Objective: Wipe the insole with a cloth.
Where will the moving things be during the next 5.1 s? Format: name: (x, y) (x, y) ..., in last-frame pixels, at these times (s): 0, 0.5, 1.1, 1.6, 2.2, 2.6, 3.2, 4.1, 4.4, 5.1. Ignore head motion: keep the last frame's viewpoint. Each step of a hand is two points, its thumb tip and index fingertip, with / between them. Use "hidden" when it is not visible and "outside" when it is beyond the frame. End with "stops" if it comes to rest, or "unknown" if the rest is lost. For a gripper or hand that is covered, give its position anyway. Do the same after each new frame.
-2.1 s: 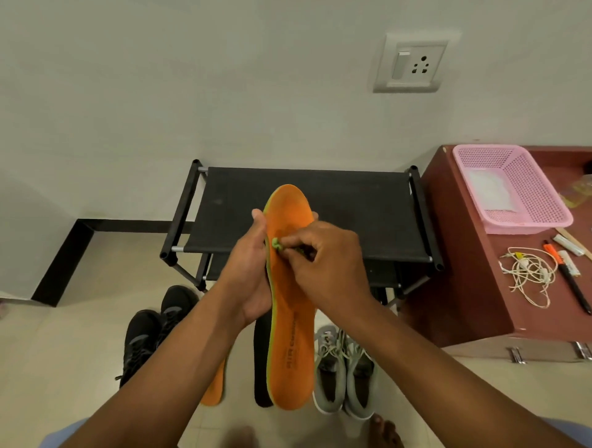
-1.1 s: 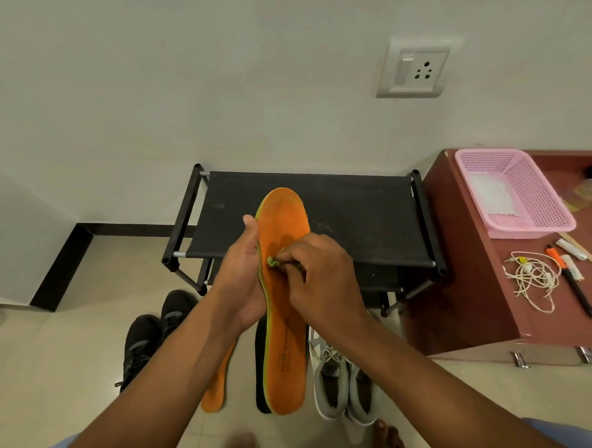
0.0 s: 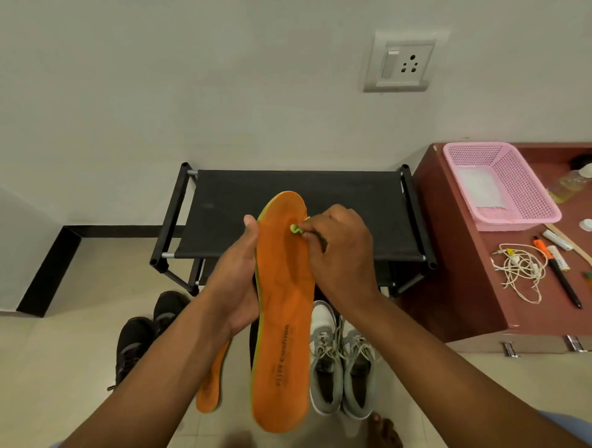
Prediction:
orange insole: (285, 305) (258, 291) (299, 317) (288, 304) (277, 305) (281, 306) (293, 322) (281, 318) (280, 303) (265, 289)
small green cloth: (296, 229) (260, 271) (298, 220) (261, 243) (240, 267) (249, 251) (302, 209) (301, 215) (293, 237) (264, 244)
left hand: (250, 217)/(289, 227) (214, 209)/(259, 222) (272, 227)/(310, 237) (244, 218)/(296, 225) (222, 206)/(283, 221) (236, 212)/(279, 209) (272, 223)/(315, 223) (275, 223)/(303, 209) (247, 206)/(275, 188) (214, 206)/(271, 216)
right hand: (309, 225)/(302, 225) (264, 273)/(263, 272) (308, 220)/(306, 215) (271, 243)/(267, 238) (251, 265)/(244, 261) (260, 249)/(253, 244) (311, 212)/(309, 209) (306, 217)/(305, 212) (297, 242)/(293, 237) (267, 250)/(268, 242)

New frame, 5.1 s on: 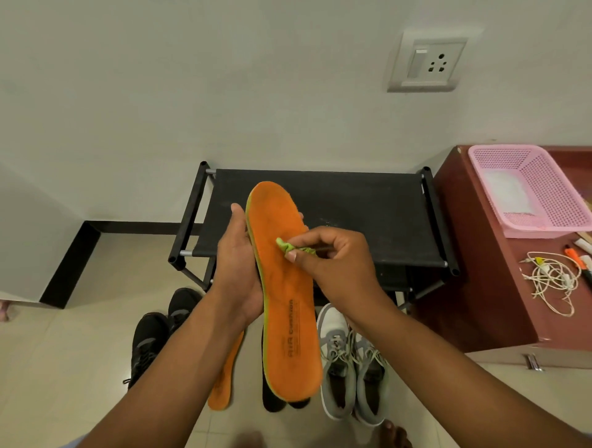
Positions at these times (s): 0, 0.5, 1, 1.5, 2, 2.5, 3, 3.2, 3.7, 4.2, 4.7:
orange insole: (285, 291) (276, 248) (282, 251) (301, 259) (280, 241) (304, 259) (307, 264) (310, 266) (293, 245) (275, 232) (293, 239)
small green cloth: (286, 246) (284, 236) (282, 247) (300, 240) (267, 268) (301, 234) (307, 237) (314, 233) (293, 248) (271, 263) (295, 241)
left hand: (236, 206)/(292, 217) (249, 206)/(294, 211) (261, 210)/(306, 227) (283, 223)/(328, 238) (250, 209)/(299, 224) (291, 226)/(329, 240) (294, 225)/(312, 214) (295, 231)/(320, 227) (269, 219)/(308, 228) (257, 207)/(275, 209) (273, 219)/(301, 219)
right hand: (288, 251)/(289, 244) (307, 238)/(291, 225) (284, 255)/(285, 229) (303, 241)/(302, 236) (270, 271)/(267, 260) (305, 235)/(305, 228) (310, 241)/(306, 239) (317, 234)/(314, 228) (292, 248)/(295, 244) (272, 266)/(274, 260) (297, 243)/(299, 241)

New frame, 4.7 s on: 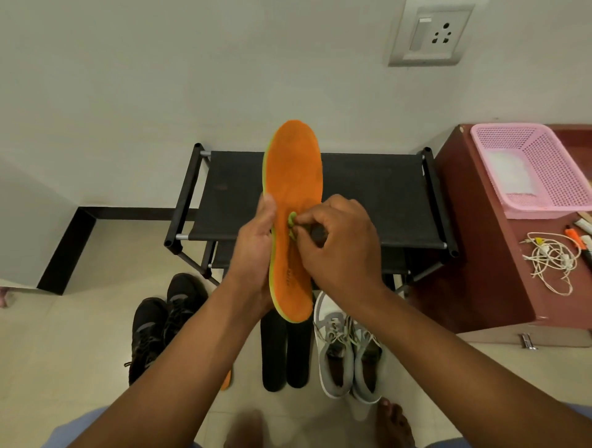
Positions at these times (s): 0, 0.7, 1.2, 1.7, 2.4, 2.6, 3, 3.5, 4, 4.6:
orange insole: (290, 220) (302, 232) (282, 223) (337, 244) (299, 208) (316, 228) (275, 202) (306, 233) (312, 235) (328, 243)
small green cloth: (292, 222) (296, 221) (268, 238) (342, 185) (289, 225) (327, 202) (271, 245) (310, 211) (309, 210) (335, 188)
left hand: (269, 199)/(298, 200) (286, 204)/(326, 219) (256, 195)/(298, 209) (321, 215)/(344, 204) (273, 197)/(302, 198) (292, 206)/(317, 200) (247, 191)/(276, 192) (292, 210)/(319, 207) (297, 211)/(322, 203) (309, 217)/(332, 206)
right hand: (294, 223)/(296, 221) (296, 226)/(296, 226) (270, 242)/(269, 237) (345, 180)/(344, 181) (291, 226)/(293, 226) (330, 203)/(330, 203) (272, 249)/(274, 249) (315, 212)/(317, 217) (311, 210)/(312, 204) (338, 184)/(340, 180)

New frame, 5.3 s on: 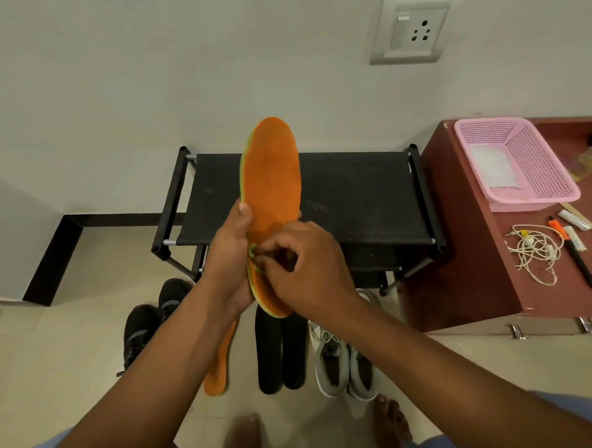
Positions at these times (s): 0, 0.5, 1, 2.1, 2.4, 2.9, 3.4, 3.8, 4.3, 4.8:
orange insole: (272, 215) (288, 220) (237, 201) (264, 263) (302, 292) (274, 271) (312, 293) (296, 278) (271, 265) (265, 260)
small green cloth: (253, 251) (300, 216) (247, 273) (262, 258) (303, 215) (255, 255) (304, 211) (291, 224) (275, 249) (277, 247)
left hand: (245, 203)/(272, 197) (262, 206)/(287, 198) (211, 193)/(238, 186) (232, 192)/(275, 206) (282, 217)/(317, 222) (238, 209)/(285, 220) (277, 223)/(315, 228) (261, 215)/(300, 220) (236, 205)/(271, 215) (229, 205)/(262, 213)
right hand: (257, 256)/(258, 252) (298, 216)/(302, 213) (246, 276)/(250, 269) (259, 254)/(264, 252) (302, 208)/(304, 208) (258, 252)/(257, 250) (304, 205)/(307, 205) (293, 219)/(295, 219) (273, 247)/(274, 245) (276, 244)/(278, 241)

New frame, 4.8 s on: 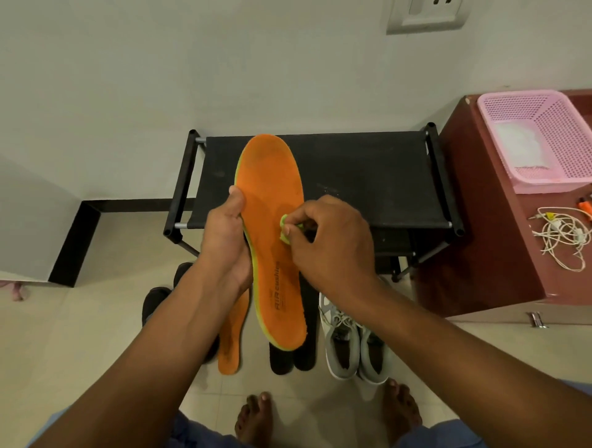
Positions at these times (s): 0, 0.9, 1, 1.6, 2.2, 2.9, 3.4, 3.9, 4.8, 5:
orange insole: (273, 242) (245, 319) (238, 312) (204, 292) (254, 338) stops
orange insole: (232, 333) (232, 333) (232, 333) (232, 333) (224, 314) (116, 428) hidden (292, 371) (281, 218) (298, 228)
small green cloth: (285, 228) (270, 274) (267, 279) (241, 299) (247, 307) (229, 274) (275, 193) (301, 214) (302, 200) (329, 172)
left hand: (236, 185)/(270, 194) (243, 272)/(248, 276) (240, 289)/(243, 292) (239, 316)/(233, 308) (239, 324)/(222, 321) (202, 302)/(205, 302) (228, 186)/(258, 188) (258, 191)/(311, 211) (274, 176)/(332, 189) (294, 181)/(339, 186)
right hand: (284, 225)/(286, 222) (267, 269)/(267, 266) (264, 273)/(264, 271) (244, 299)/(240, 293) (251, 307)/(245, 301) (232, 273)/(227, 268) (280, 198)/(280, 182) (298, 223)/(311, 199) (305, 203)/(305, 192) (331, 171)/(333, 160)

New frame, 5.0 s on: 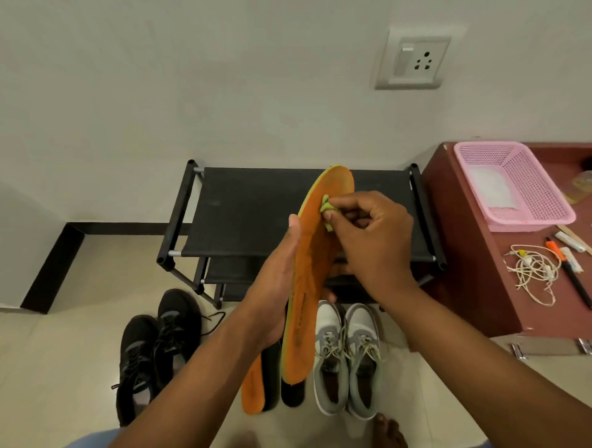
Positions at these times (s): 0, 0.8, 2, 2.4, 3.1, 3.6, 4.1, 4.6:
orange insole: (310, 272) (301, 276) (305, 281) (305, 276) (304, 269) (285, 253) (274, 246) (294, 256)
small green cloth: (327, 211) (306, 229) (318, 214) (298, 225) (313, 220) (279, 248) (270, 261) (308, 229)
left hand: (295, 219)/(336, 224) (282, 222)/(324, 229) (288, 226)/(323, 233) (280, 225)/(323, 235) (273, 222)/(317, 227) (251, 213)/(302, 223) (234, 211)/(287, 221) (259, 217)/(301, 220)
right hand: (328, 210)/(330, 200) (307, 225)/(308, 220) (320, 211)/(322, 204) (302, 224)/(301, 217) (315, 219)/(315, 215) (280, 249)/(280, 245) (273, 262)/(272, 256) (310, 228)/(310, 224)

